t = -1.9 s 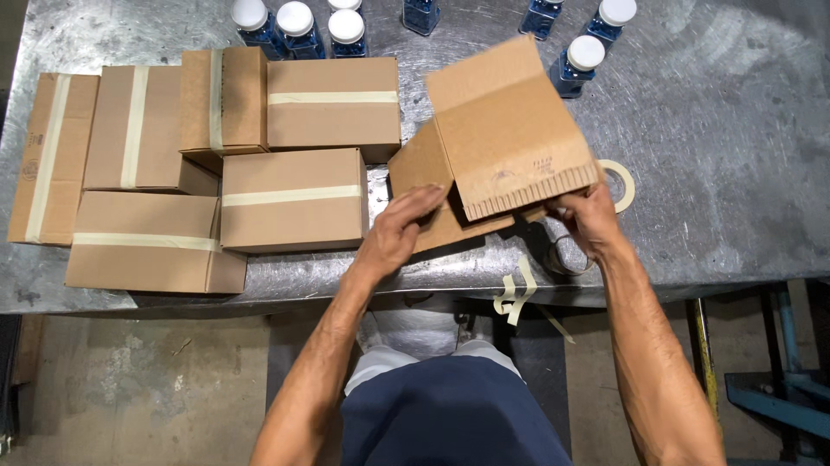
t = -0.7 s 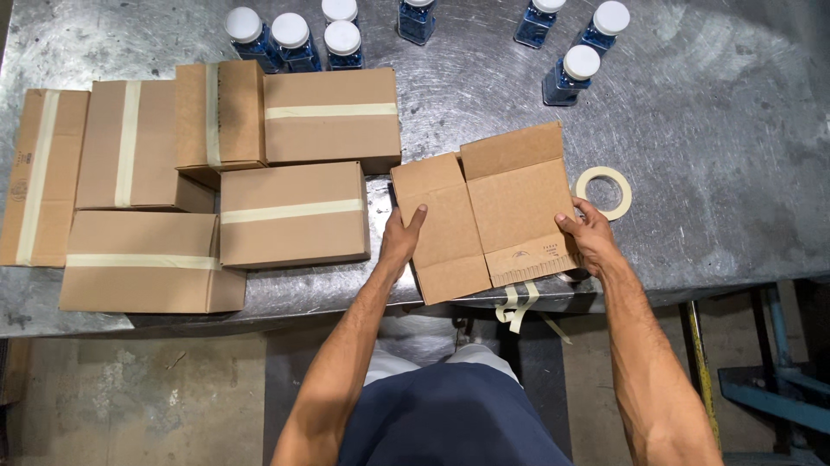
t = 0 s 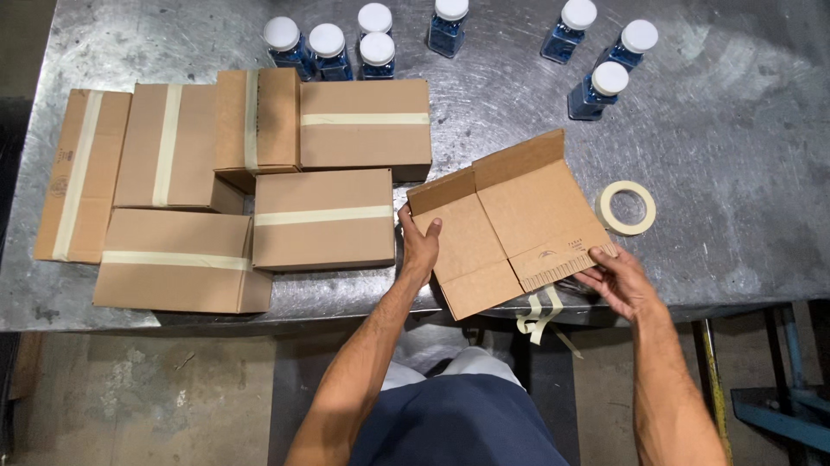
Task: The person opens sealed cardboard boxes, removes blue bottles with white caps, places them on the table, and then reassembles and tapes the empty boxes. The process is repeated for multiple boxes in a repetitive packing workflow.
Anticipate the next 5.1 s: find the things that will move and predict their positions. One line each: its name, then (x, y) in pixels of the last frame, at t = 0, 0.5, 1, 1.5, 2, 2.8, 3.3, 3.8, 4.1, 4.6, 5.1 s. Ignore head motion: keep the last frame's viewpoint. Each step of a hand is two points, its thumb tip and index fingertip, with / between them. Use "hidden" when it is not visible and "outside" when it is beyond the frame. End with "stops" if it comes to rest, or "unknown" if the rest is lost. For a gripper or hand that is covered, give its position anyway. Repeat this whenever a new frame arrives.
flattened cardboard box: (508, 227) (554, 200) (642, 212) (664, 188) (713, 162) (683, 163) (672, 151) (681, 149) stops
cream masking tape roll: (628, 207) (628, 207) (628, 207) (628, 207) (628, 207) (628, 207) (628, 207) (628, 207) (628, 207) (637, 240) (633, 240)
left hand: (439, 218)/(414, 202) (488, 224)/(456, 217) (583, 244)/(563, 216) (614, 219)/(591, 195) (659, 202)/(639, 179) (641, 188)/(618, 190) (637, 182)/(614, 175) (637, 186)/(627, 162) (641, 198)/(629, 161) (544, 210)/(534, 196) (580, 264)/(572, 266)
right hand: (591, 250)/(591, 239) (580, 232)/(593, 218) (677, 239)/(699, 206) (696, 247)/(684, 236) (761, 223)/(772, 219) (738, 219)/(752, 214) (720, 210)/(746, 194) (666, 200)/(681, 184) (657, 201)/(673, 177) (614, 219)/(622, 203) (597, 252)/(624, 236)

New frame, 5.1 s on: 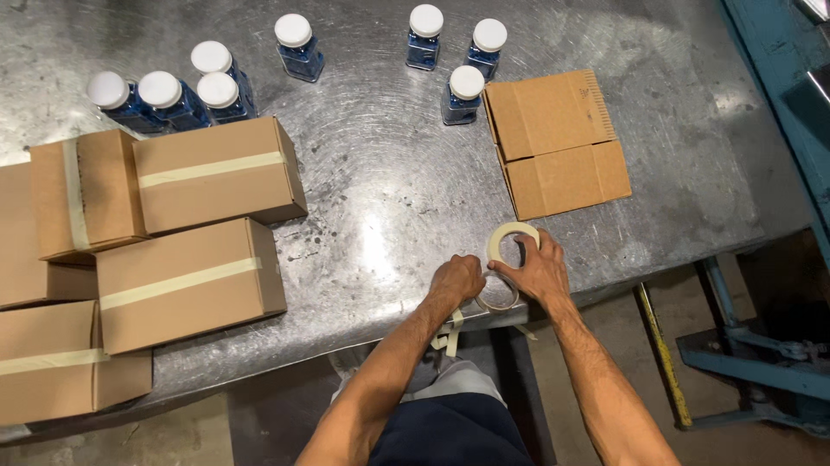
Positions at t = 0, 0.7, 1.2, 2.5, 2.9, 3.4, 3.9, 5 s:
thin brown packing tape roll: (497, 290) (628, 244) (672, 222) (664, 219) stops
tan cardboard box: (189, 285) (189, 285) (189, 285) (189, 285) (189, 285) (189, 285) (209, 289) (360, 247)
left hand: (480, 274)/(476, 276) (518, 266)/(513, 257) (500, 256)/(488, 235) (488, 257)/(477, 241) (472, 259)/(460, 242) (220, 286)/(222, 266) (171, 332)/(116, 322) (318, 285)/(288, 265)
right hand: (491, 261)/(517, 238) (644, 248)/(652, 244) (681, 228)/(684, 236) (533, 252)/(539, 243) (519, 254)/(530, 239) (353, 274)/(346, 262) (221, 313)/(259, 270) (403, 257)/(423, 219)

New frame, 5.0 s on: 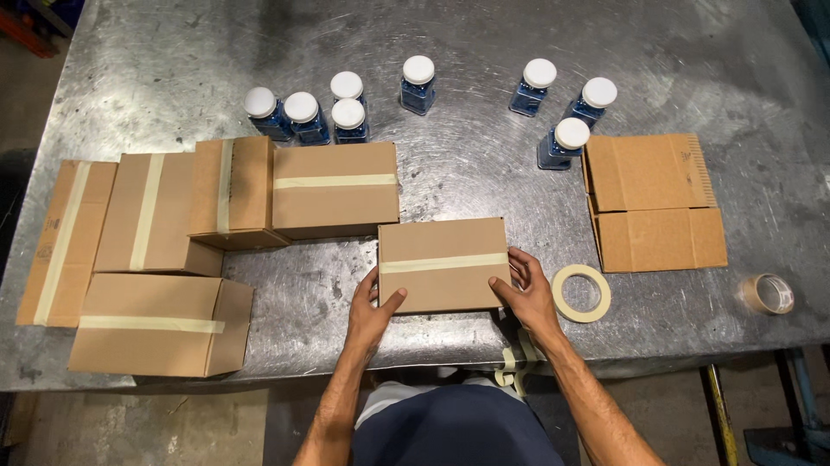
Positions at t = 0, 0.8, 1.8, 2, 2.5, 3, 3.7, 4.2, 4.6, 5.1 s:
tan cardboard box: (444, 265) (444, 267) (425, 261) (428, 261) (445, 262) (449, 267) (444, 265) (437, 262) (434, 262) (426, 264)
strip of masking tape: (444, 263) (444, 263) (431, 254) (433, 255) (450, 259) (441, 262) (406, 264) (383, 261) (341, 266) (310, 271)
left hand: (407, 293)/(379, 270) (404, 293)/(377, 270) (368, 291)/(362, 269) (373, 291)/(368, 270) (400, 288)/(376, 266) (479, 272)/(470, 255) (390, 262)/(386, 253) (363, 256)/(363, 252) (313, 260)/(316, 256) (270, 269)/(273, 263)
right hand: (494, 281)/(515, 249) (495, 265)/(512, 247) (484, 247)/(488, 226) (494, 250)/(498, 232) (515, 246)/(518, 224) (487, 260)/(480, 224) (455, 328)/(450, 260) (436, 316)/(428, 250) (440, 317)/(432, 251) (443, 315)/(434, 251)

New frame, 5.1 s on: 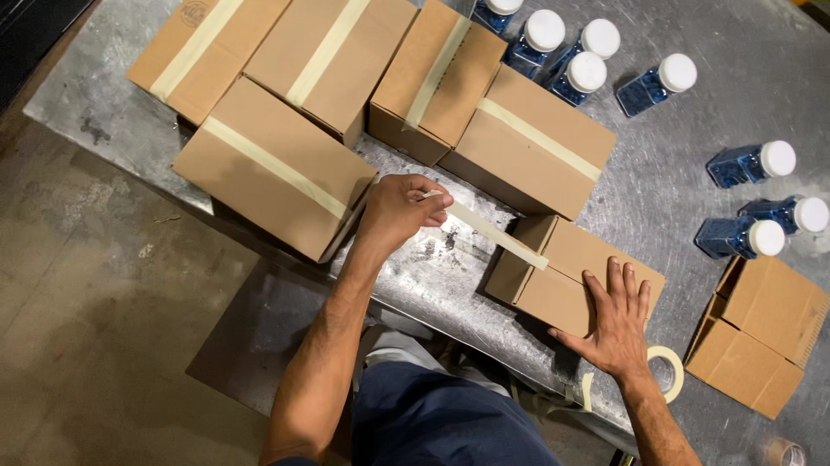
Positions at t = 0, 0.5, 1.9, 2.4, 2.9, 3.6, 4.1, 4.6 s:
strip of masking tape: (490, 230) (434, 199) (455, 328) (474, 344) (462, 363) (454, 367) (464, 383) (464, 375)
left hand: (448, 201)/(446, 193) (399, 175)/(399, 167) (454, 357)/(454, 353) (435, 354)/(437, 354) (422, 349)/(421, 347) (442, 357)/(444, 357) (442, 406)/(481, 352) (462, 362)/(475, 358)
right hand: (550, 333)/(585, 273) (548, 333)/(584, 272) (490, 342)/(493, 308) (477, 356)/(475, 333) (513, 362)/(522, 359) (460, 379)/(451, 371) (474, 375)/(459, 373) (463, 378)/(455, 353)

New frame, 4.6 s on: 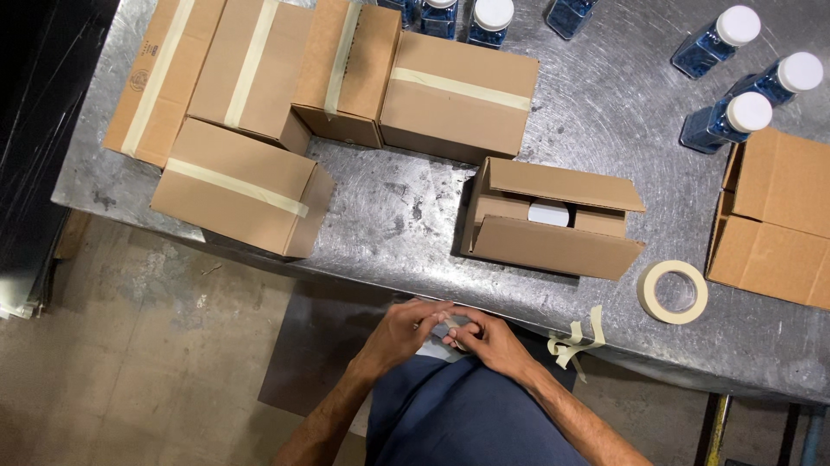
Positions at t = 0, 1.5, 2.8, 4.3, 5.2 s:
tan cardboard box: (550, 217) (550, 217) (550, 217) (544, 233) (542, 229)
strip of masking tape: (450, 329) (375, 301) (404, 315) hidden (419, 288)
left hand: (442, 316)/(453, 309) (360, 263)/(363, 257) (402, 281)/(401, 256) (516, 265)/(513, 201) (441, 220)/(438, 159)
right hand: (452, 333)/(443, 312) (402, 354)/(397, 340) (406, 340)/(419, 324) (610, 294)/(607, 280) (652, 261)/(659, 230)

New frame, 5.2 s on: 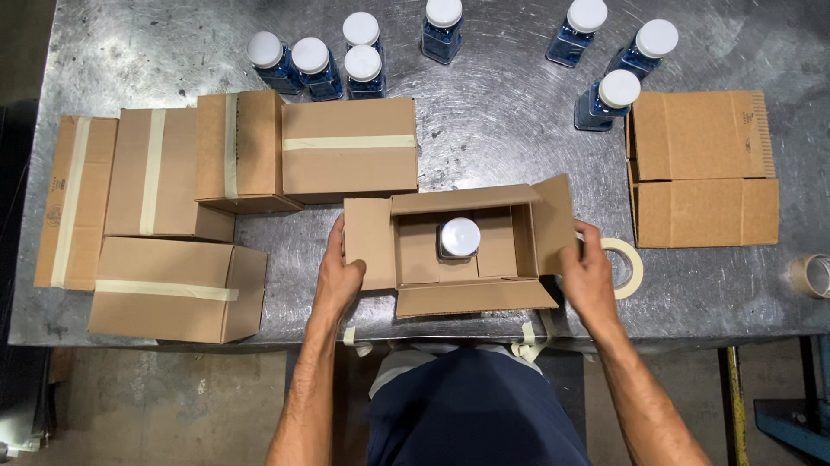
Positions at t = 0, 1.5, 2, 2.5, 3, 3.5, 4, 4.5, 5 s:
blue bottle with white cap: (458, 239) (458, 239) (458, 239) (458, 239) (463, 253) (487, 223) (553, 110) (564, 97) (572, 87)
left hand: (358, 271)/(343, 213) (412, 186)/(406, 179) (407, 225)/(407, 192) (401, 224)/(404, 192) (401, 222)/(405, 192) (402, 221)/(406, 191) (403, 226)/(406, 193) (398, 227)/(402, 195) (392, 227)/(401, 200)
right hand: (559, 256)/(560, 224) (527, 247)/(526, 189) (533, 244)/(531, 199) (481, 273)/(481, 229) (468, 274)/(465, 232) (499, 253)/(492, 199) (556, 132)/(563, 77) (566, 111)/(578, 68) (614, 107)/(614, 67)

